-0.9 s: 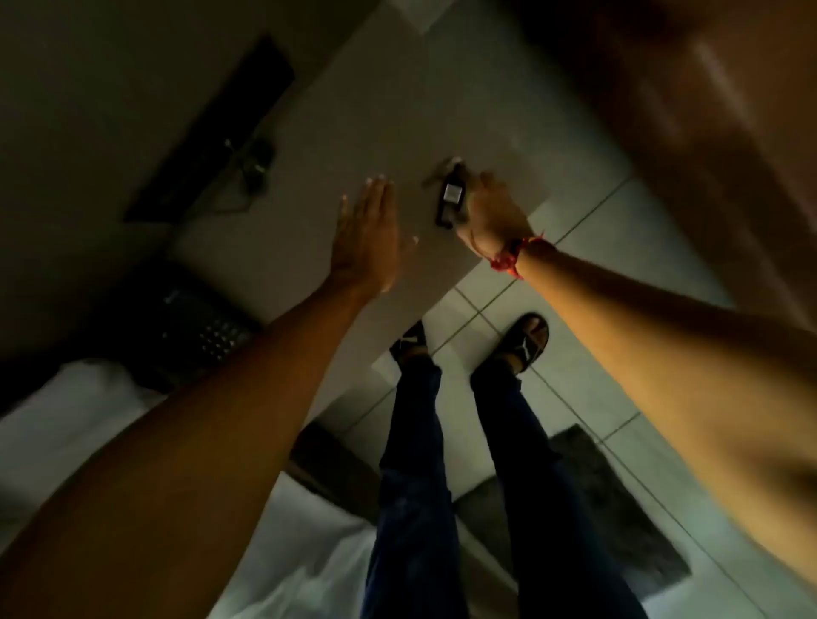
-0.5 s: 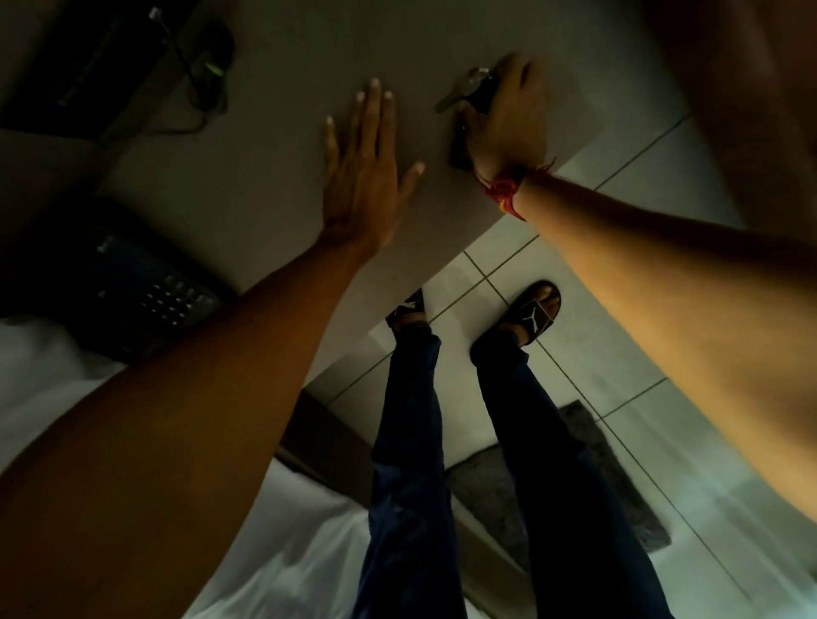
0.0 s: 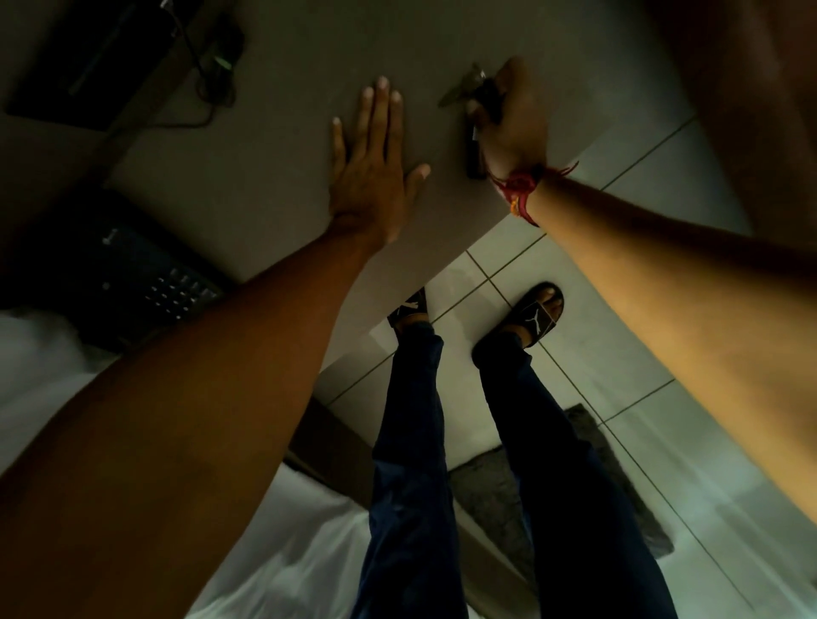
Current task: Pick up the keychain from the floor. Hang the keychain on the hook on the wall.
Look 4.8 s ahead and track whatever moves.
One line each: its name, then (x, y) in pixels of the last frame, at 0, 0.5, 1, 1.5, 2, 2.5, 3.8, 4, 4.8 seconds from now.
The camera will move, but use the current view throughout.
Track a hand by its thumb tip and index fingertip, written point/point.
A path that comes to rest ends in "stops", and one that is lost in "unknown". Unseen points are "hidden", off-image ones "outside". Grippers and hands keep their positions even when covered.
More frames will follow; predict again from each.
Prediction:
black keychain with white label and keys: (477, 124) outside hidden hidden hidden hidden hidden hidden hidden
left hand: (423, 161)/(384, 93) (447, 13)/outside unknown
right hand: (477, 96)/(493, 75) outside unknown

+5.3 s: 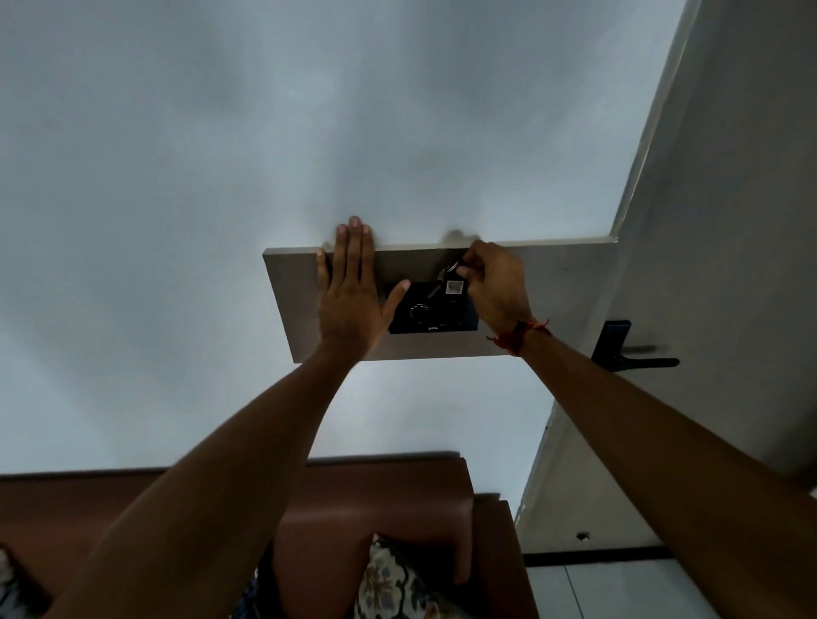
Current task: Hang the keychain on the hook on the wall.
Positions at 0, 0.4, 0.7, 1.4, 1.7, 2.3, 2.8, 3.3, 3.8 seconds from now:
left hand: (402, 276)/(357, 228) (400, 278)/(357, 228) (400, 281)/(357, 229) (397, 281)/(358, 231) (398, 282)/(358, 231) (395, 282)/(357, 231) (396, 278)/(357, 230) (401, 283)/(363, 233) (393, 259)/(353, 201)
right hand: (467, 272)/(465, 271) (459, 274)/(465, 262) (431, 267)/(446, 250) (462, 266)/(450, 258) (470, 269)/(448, 260) (476, 257)/(459, 261) (453, 281)/(453, 252) (462, 277)/(457, 264) (469, 254)/(465, 256)

